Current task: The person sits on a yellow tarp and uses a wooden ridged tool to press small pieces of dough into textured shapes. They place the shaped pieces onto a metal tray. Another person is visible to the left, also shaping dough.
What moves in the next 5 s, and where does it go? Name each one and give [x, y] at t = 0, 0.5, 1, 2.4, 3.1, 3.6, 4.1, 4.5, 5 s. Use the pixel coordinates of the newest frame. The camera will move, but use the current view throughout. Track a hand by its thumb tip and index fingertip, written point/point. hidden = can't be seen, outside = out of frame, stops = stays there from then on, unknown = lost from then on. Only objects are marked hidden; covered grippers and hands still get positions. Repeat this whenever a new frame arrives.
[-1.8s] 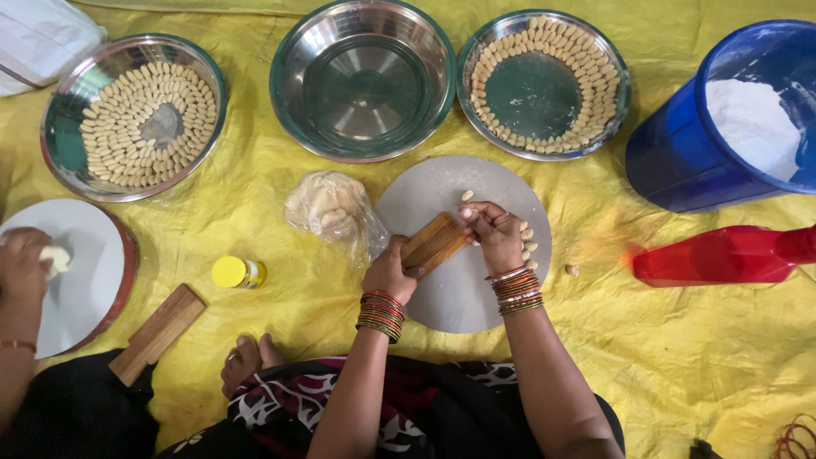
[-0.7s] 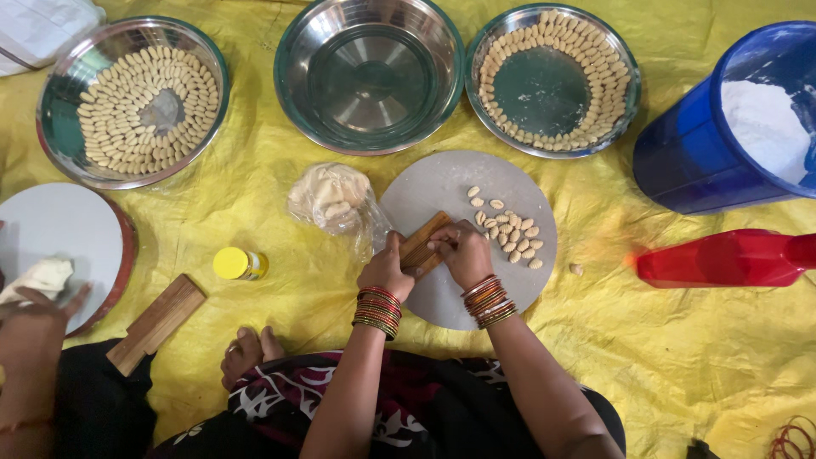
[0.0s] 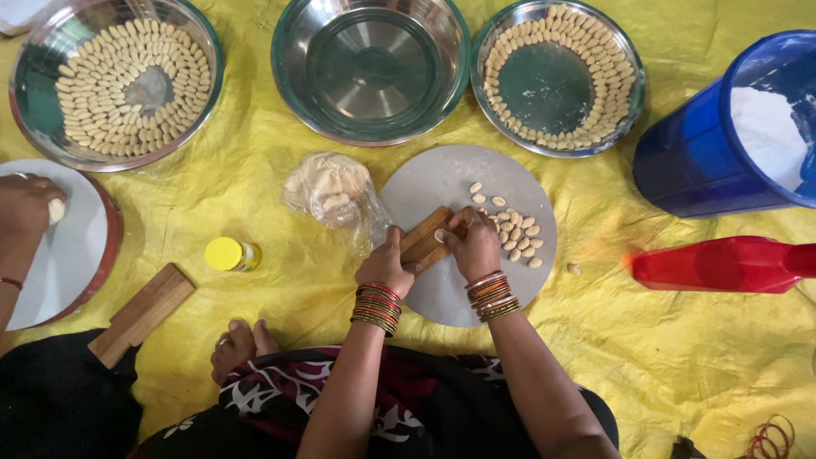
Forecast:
small dough piece: hidden hidden hidden hidden hidden hidden [437, 230] [464, 208] [469, 212]
left hand: [417, 266]/[399, 237] [417, 266]/[398, 237] [418, 268]/[399, 238] [399, 219]/[394, 209] [414, 226]/[428, 225] [424, 233]/[419, 214] [424, 241]/[411, 214] [424, 236]/[422, 228] [433, 257]/[430, 233]
right hand: [441, 236]/[457, 226] [455, 228]/[462, 224] [470, 216]/[464, 210] [427, 253]/[424, 229] [425, 255]/[420, 248] [430, 246]/[425, 238] [439, 230]/[439, 220] [473, 208]/[464, 201] [470, 215]/[467, 203]

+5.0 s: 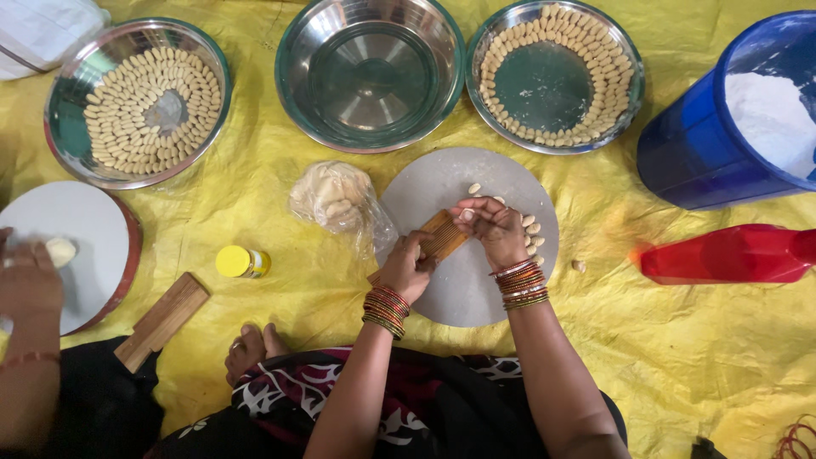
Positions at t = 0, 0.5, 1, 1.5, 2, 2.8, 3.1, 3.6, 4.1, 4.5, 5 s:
small dough piece: [467, 214] [468, 214] [465, 213] [456, 218] [464, 215] [434, 240] [436, 236] [443, 234] [448, 231] [449, 230] [456, 225]
left hand: [433, 261]/[430, 237] [432, 261]/[428, 242] [431, 260]/[429, 243] [434, 259]/[430, 245] [433, 260]/[426, 239] [430, 258]/[417, 224] [428, 260]/[417, 225] [432, 260]/[417, 231] stops
right hand: [467, 217]/[464, 206] [474, 206]/[469, 205] [465, 214]/[463, 204] [457, 214]/[455, 211] [466, 217]/[460, 201] [435, 241]/[444, 222] [438, 236]/[449, 220] [446, 232]/[456, 220] [462, 228]/[460, 221] stops

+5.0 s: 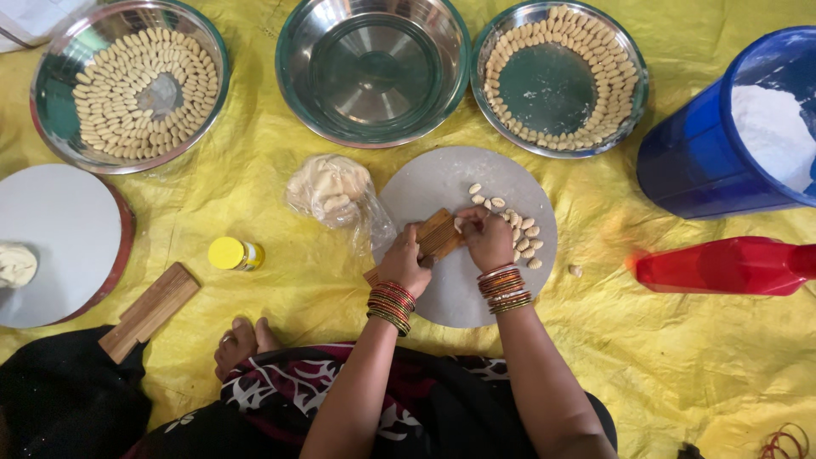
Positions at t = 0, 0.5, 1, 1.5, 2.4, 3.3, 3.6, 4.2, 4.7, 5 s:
small dough piece: [458, 224] [488, 205] hidden hidden hidden hidden hidden hidden hidden hidden
small dough piece: hidden hidden hidden hidden [471, 210] [477, 205] [470, 212] [470, 211] [444, 236] [444, 240]
left hand: [432, 260]/[419, 230] [432, 257]/[421, 225] [428, 236]/[426, 203] [431, 231]/[428, 199] [408, 237]/[420, 231] [435, 260]/[418, 221] [434, 261]/[417, 221] [435, 262]/[417, 222] [440, 259]/[420, 214] [437, 256]/[418, 212]
right hand: [463, 222]/[460, 215] [501, 205]/[490, 198] [429, 254]/[418, 233] [438, 241]/[433, 232] [473, 213]/[469, 202] [477, 205]/[469, 209] [472, 209]/[461, 204] [469, 214]/[466, 210] [446, 239]/[442, 230] [443, 241]/[450, 223]

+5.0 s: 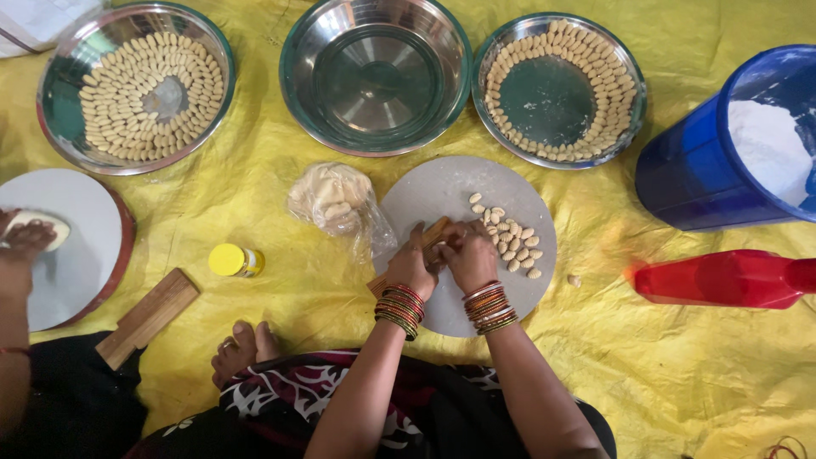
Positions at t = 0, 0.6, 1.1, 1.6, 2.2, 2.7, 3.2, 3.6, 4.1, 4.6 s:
small dough piece: [444, 249] [446, 240] [451, 236] [455, 236] [454, 228] hidden hidden hidden hidden hidden
small dough piece: hidden hidden hidden hidden hidden hidden [431, 246] [439, 244] [461, 228] [459, 231]
left hand: [436, 264]/[418, 220] [438, 266]/[415, 219] [438, 268]/[416, 222] [434, 268]/[419, 223] [432, 262]/[423, 226] [423, 243]/[424, 249] [422, 244]/[423, 252] [422, 245]/[420, 252] [414, 250]/[420, 244] [416, 244]/[414, 230]
right hand: [442, 249]/[450, 232] [447, 240]/[457, 229] [460, 237]/[462, 230] [466, 232]/[460, 220] [458, 227]/[449, 222] [432, 249]/[427, 240] [428, 253]/[425, 241] [437, 247]/[439, 240] [467, 231]/[459, 221] [459, 229]/[456, 225]

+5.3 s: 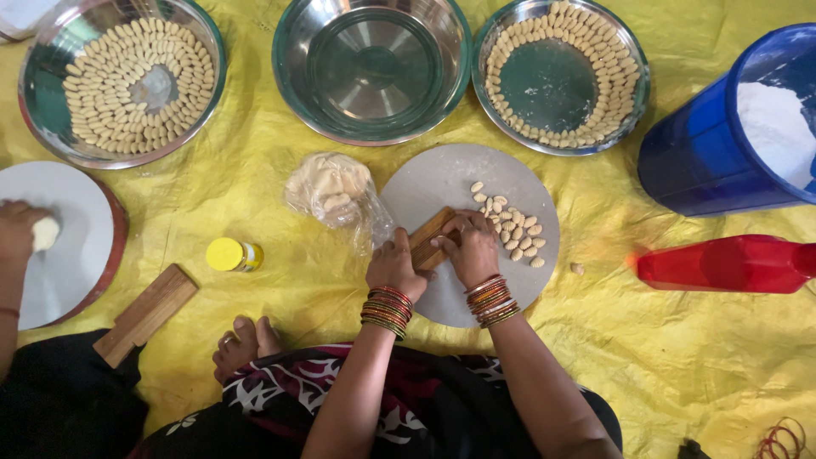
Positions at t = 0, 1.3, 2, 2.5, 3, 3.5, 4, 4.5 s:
small dough piece: [436, 241] [449, 233] [449, 229] [450, 227] hidden hidden hidden hidden
left hand: [434, 276]/[401, 235] [426, 278]/[402, 240] [426, 277]/[403, 241] [425, 276]/[402, 241] [421, 250]/[408, 233] [429, 235]/[418, 197] [431, 237]/[427, 215] [428, 239]/[423, 211]
right hand: [435, 244]/[450, 230] [448, 229]/[461, 218] [442, 240]/[452, 219] [447, 232]/[449, 219] [469, 214]/[474, 198] [431, 251]/[425, 236] [439, 243]/[430, 232] [455, 220]/[448, 209]

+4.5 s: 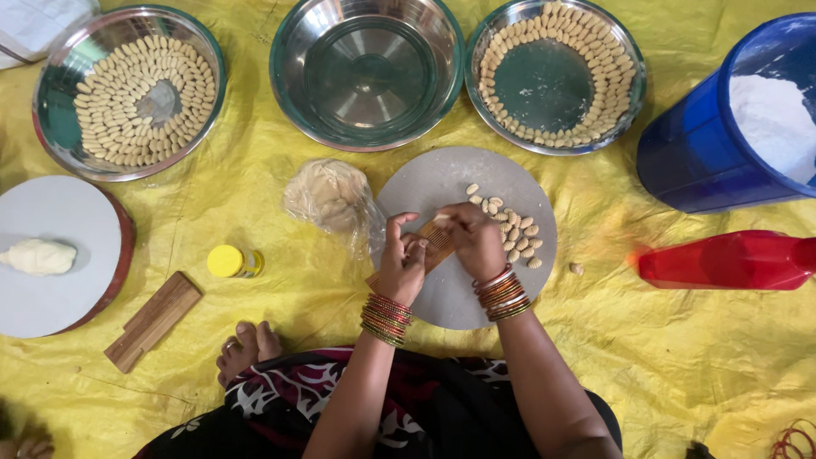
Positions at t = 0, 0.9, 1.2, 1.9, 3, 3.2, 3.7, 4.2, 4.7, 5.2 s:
small dough piece: [442, 218] [470, 205] [463, 219] [434, 240] [448, 226] [448, 225] [445, 226] [488, 208] hidden hidden
left hand: [422, 245]/[416, 216] [428, 273]/[403, 241] [427, 272]/[401, 240] [425, 274]/[401, 239] [423, 274]/[399, 240] [423, 275]/[400, 240] [423, 274]/[401, 240] [423, 271]/[402, 236] [414, 249]/[403, 214] [411, 243]/[409, 228]
right hand: [448, 224]/[440, 213] [471, 207]/[464, 219] [464, 221]/[454, 214] [434, 240]/[439, 230] [460, 223]/[458, 220] [460, 223]/[457, 220] [440, 230]/[457, 212] [477, 204]/[476, 193] [417, 257]/[403, 241] [419, 248]/[412, 242]

